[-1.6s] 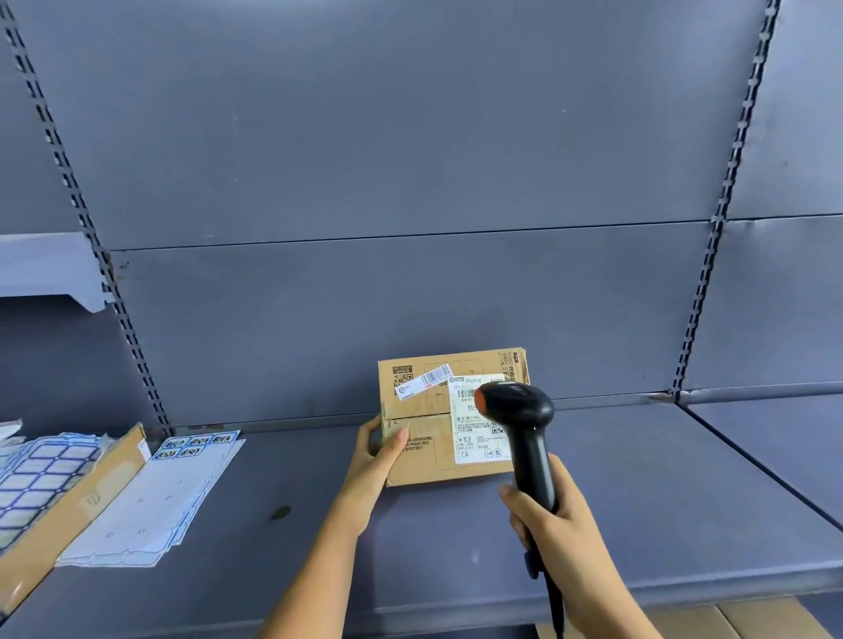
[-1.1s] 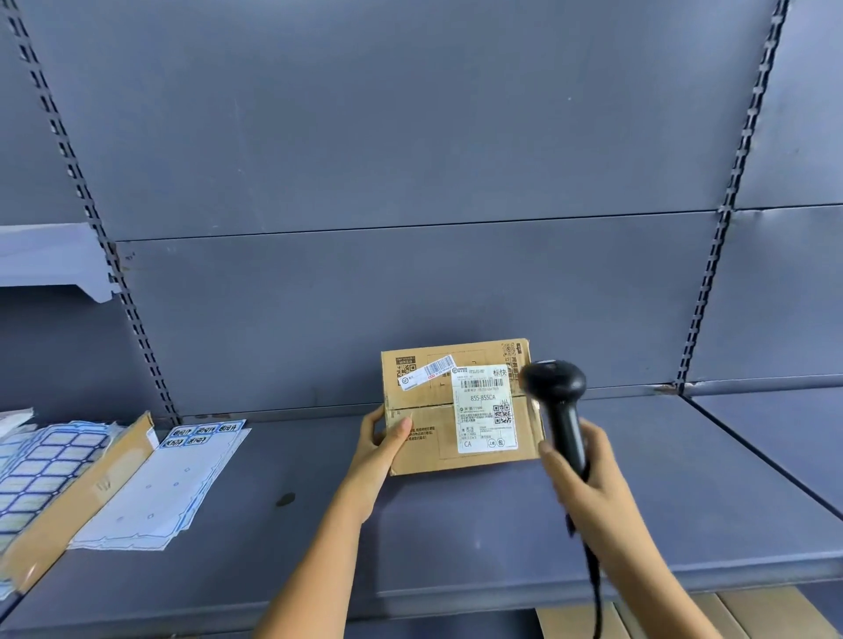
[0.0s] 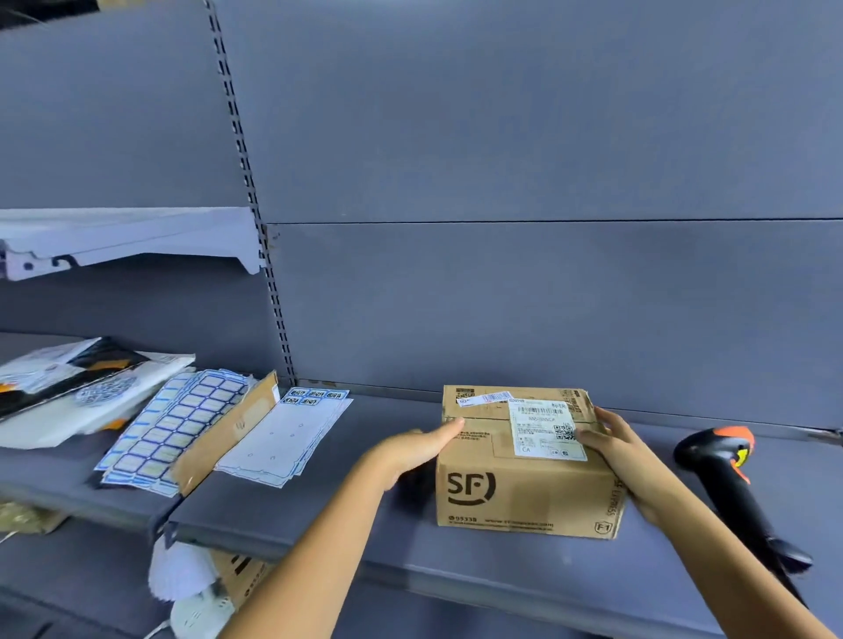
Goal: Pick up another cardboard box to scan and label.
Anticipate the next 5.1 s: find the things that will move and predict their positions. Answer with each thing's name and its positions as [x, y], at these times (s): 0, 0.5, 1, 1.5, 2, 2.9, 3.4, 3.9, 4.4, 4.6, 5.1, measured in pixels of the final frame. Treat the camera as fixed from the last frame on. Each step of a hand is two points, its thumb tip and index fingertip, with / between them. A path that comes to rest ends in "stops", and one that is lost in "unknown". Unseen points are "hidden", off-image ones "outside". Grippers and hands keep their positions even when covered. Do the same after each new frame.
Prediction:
mostly used sticker sheet: [286, 435] [291, 427] [340, 391] [377, 515] [385, 537] [366, 502] [359, 499] stops
small blue-bordered sticker: [310, 401] [310, 401] hidden hidden hidden [318, 445] [441, 414] [562, 384] [610, 430] [614, 432] [624, 435]
small blue-bordered sticker: [291, 399] [291, 399] [329, 421] [375, 447] [369, 447] [361, 448] stops
left hand: [468, 414]/[434, 439] [307, 452]/[277, 438] [305, 424]/[313, 414] [376, 453]/[372, 430] [379, 461]/[376, 461] [307, 440]/[309, 447] [348, 419]/[346, 424] [478, 423]/[470, 398] [568, 432]/[581, 417] [625, 458]/[622, 408] [619, 489]/[615, 448]
right hand: [571, 431]/[583, 409] [332, 457]/[323, 437] [357, 451]/[358, 442] [388, 450]/[381, 441] [383, 450]/[375, 462] [394, 444]/[414, 436] [356, 412]/[358, 434] [585, 386]/[576, 401] [631, 425]/[640, 447] [632, 422]/[646, 450] [636, 454]/[601, 465]

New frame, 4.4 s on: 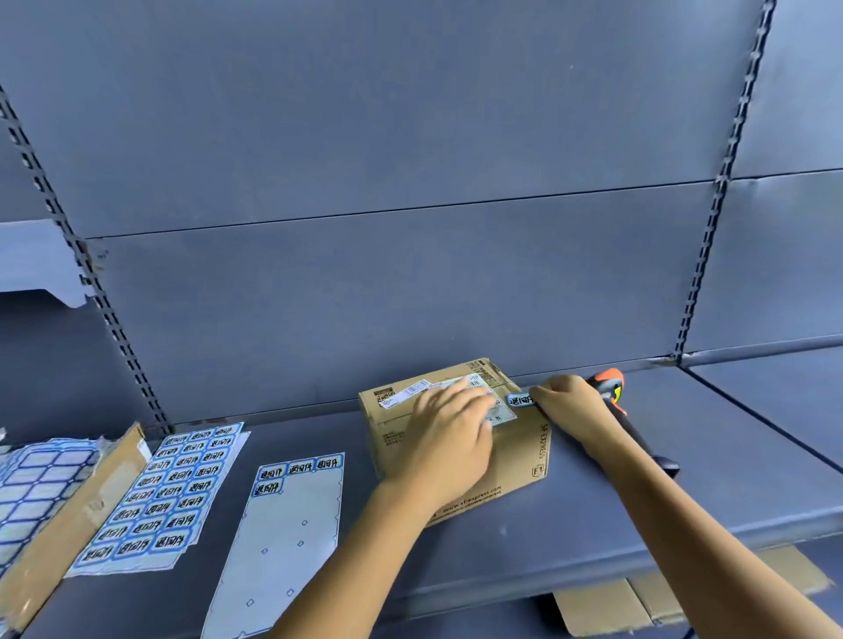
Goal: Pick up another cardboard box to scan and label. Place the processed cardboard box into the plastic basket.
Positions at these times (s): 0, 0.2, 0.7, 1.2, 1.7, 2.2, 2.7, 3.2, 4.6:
brown SF cardboard box: [457, 439] [455, 435] [451, 441] [460, 447] [489, 463] outside hidden hidden outside
small blue-bordered sticker: [520, 399] [524, 400] [533, 401] [532, 418] [585, 461] outside hidden hidden hidden
left hand: [488, 413]/[495, 394] [540, 424]/[528, 377] [538, 453]/[527, 414] [470, 410]/[451, 366] [400, 440]/[399, 436] [695, 591]/[712, 588] unknown
right hand: [536, 390]/[548, 409] [537, 387]/[553, 410] [544, 415]/[518, 434] [531, 428]/[531, 453] [566, 471]/[566, 470] outside unknown

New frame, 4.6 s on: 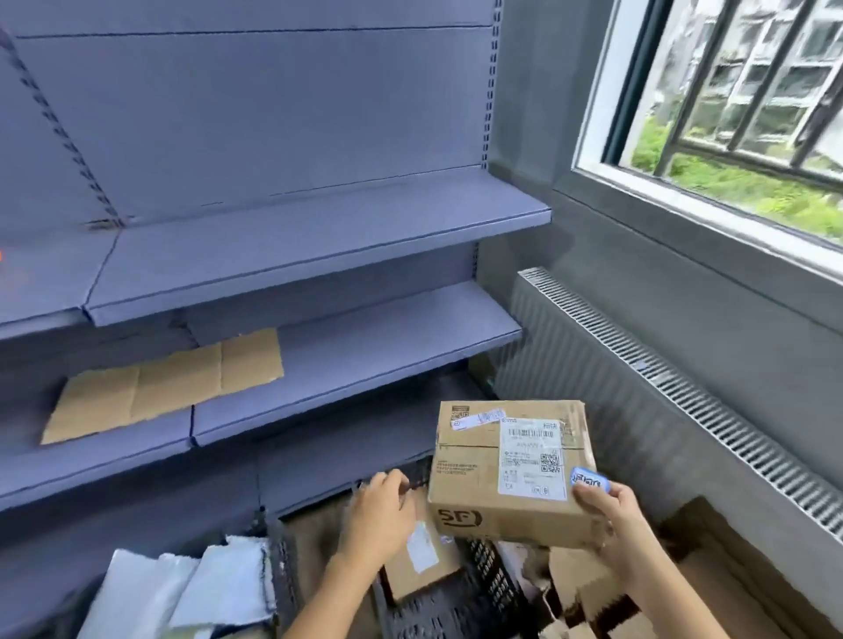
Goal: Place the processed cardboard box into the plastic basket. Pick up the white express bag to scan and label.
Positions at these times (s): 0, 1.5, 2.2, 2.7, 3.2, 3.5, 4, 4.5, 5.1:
brown SF cardboard box: [514, 470] [435, 602] [433, 615] [426, 602] [426, 602] [426, 602] [426, 602] hidden hidden
small blue-bordered sticker: [590, 481] [465, 594] [468, 622] [462, 610] hidden hidden hidden hidden hidden
white padded express bag: [136, 596] [136, 596] [136, 596] [136, 596] [136, 596] [136, 596] [136, 596] [168, 637] outside
left hand: [409, 483]/[408, 476] [418, 625]/[414, 638] outside/[429, 618] [429, 624]/[422, 602] [336, 613]/[328, 600] outside outside outside outside
right hand: [572, 488]/[583, 485] [462, 602]/[466, 601] [460, 635]/[463, 619] [465, 609]/[466, 598] [390, 608]/[386, 598] [319, 636]/[316, 625] outside [115, 607]/[154, 572] [111, 623]/[138, 588]

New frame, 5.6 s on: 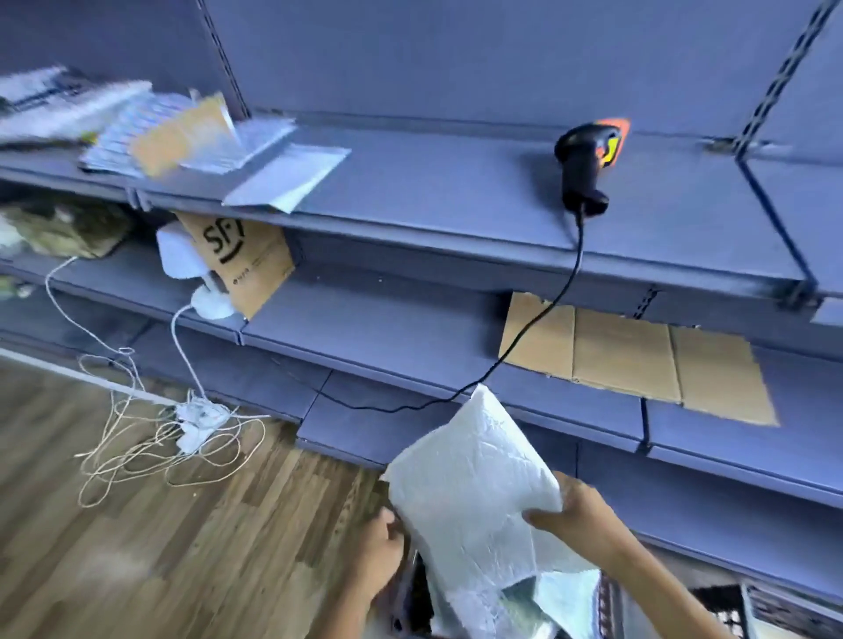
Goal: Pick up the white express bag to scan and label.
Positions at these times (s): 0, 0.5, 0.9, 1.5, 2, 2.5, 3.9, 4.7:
black and orange barcode scanner: [586, 166] [586, 166] [586, 166] [586, 166] [586, 166] [586, 166] [558, 124] [490, 50]
white padded express bag: [477, 494] [487, 329] [479, 209] [511, 73] [505, 176] [478, 123] [463, 129] [462, 118]
left hand: [392, 533]/[397, 525] [352, 444]/[361, 434] [326, 321]/[341, 319] [336, 144]/[363, 168] [393, 69]/[415, 118] [380, 14]/outside [415, 130]/[414, 119] [413, 122]/[416, 116]
right hand: [524, 515]/[525, 493] [609, 396]/[603, 352] [532, 205]/[539, 174] [568, 41]/outside [537, 26]/outside [484, 31]/[501, 47] [550, 119]/[552, 130] [470, 53]/[479, 64]

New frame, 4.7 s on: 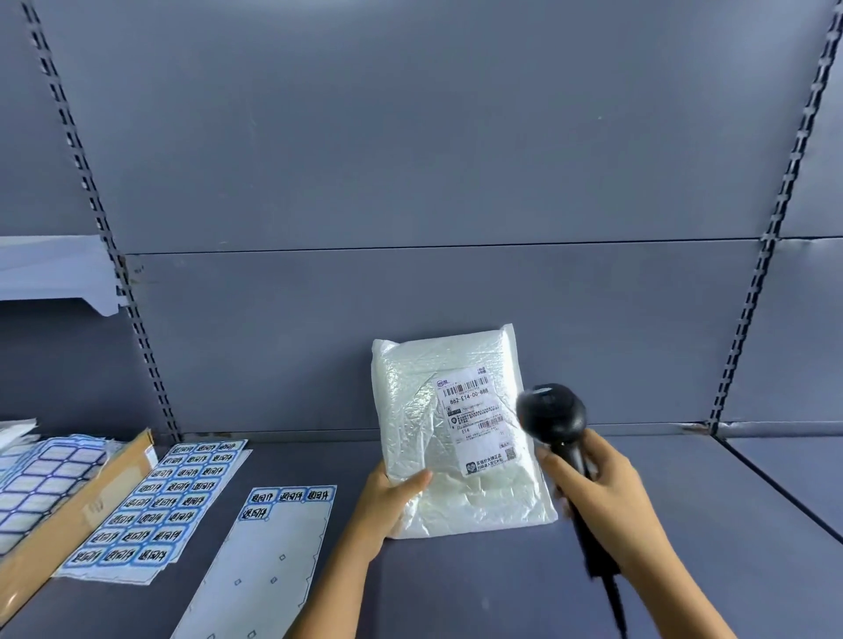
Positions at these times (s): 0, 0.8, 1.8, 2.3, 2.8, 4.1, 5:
black and orange barcode scanner: [569, 461] [593, 473] stops
white padded express bag: [457, 432] [481, 444] [480, 518] stops
left hand: [431, 474]/[426, 459] [449, 467]/[433, 457] [269, 513]/[268, 507] [274, 506]/[266, 500] [274, 515]/[274, 505] [248, 506]/[239, 517] [278, 509]/[282, 508]
right hand: [535, 453]/[548, 463] [517, 431]/[542, 404] [291, 521]/[285, 492] [281, 530]/[276, 491] [287, 528]/[279, 499] [286, 548]/[288, 548] [290, 497]/[303, 521]

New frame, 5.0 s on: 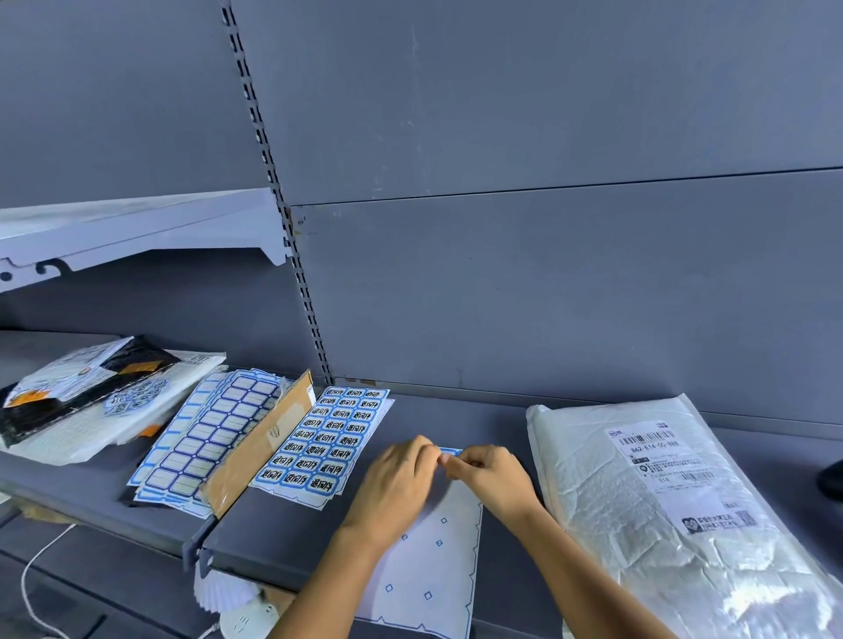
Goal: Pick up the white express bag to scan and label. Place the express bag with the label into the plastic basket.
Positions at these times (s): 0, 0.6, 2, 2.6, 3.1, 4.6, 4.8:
small blue-bordered sticker: hidden [458, 435] [704, 456] [747, 460] outside hidden hidden
white padded express bag: [665, 516] [665, 516] [665, 530] [691, 541] outside hidden hidden
left hand: [429, 463]/[433, 463] [427, 461]/[427, 458] [718, 484]/[724, 451] [682, 457]/[688, 445] [665, 566]/[678, 555] unknown
right hand: [440, 453]/[452, 478] [477, 444]/[475, 455] [740, 471]/[731, 485] [741, 552]/[746, 537] outside unknown

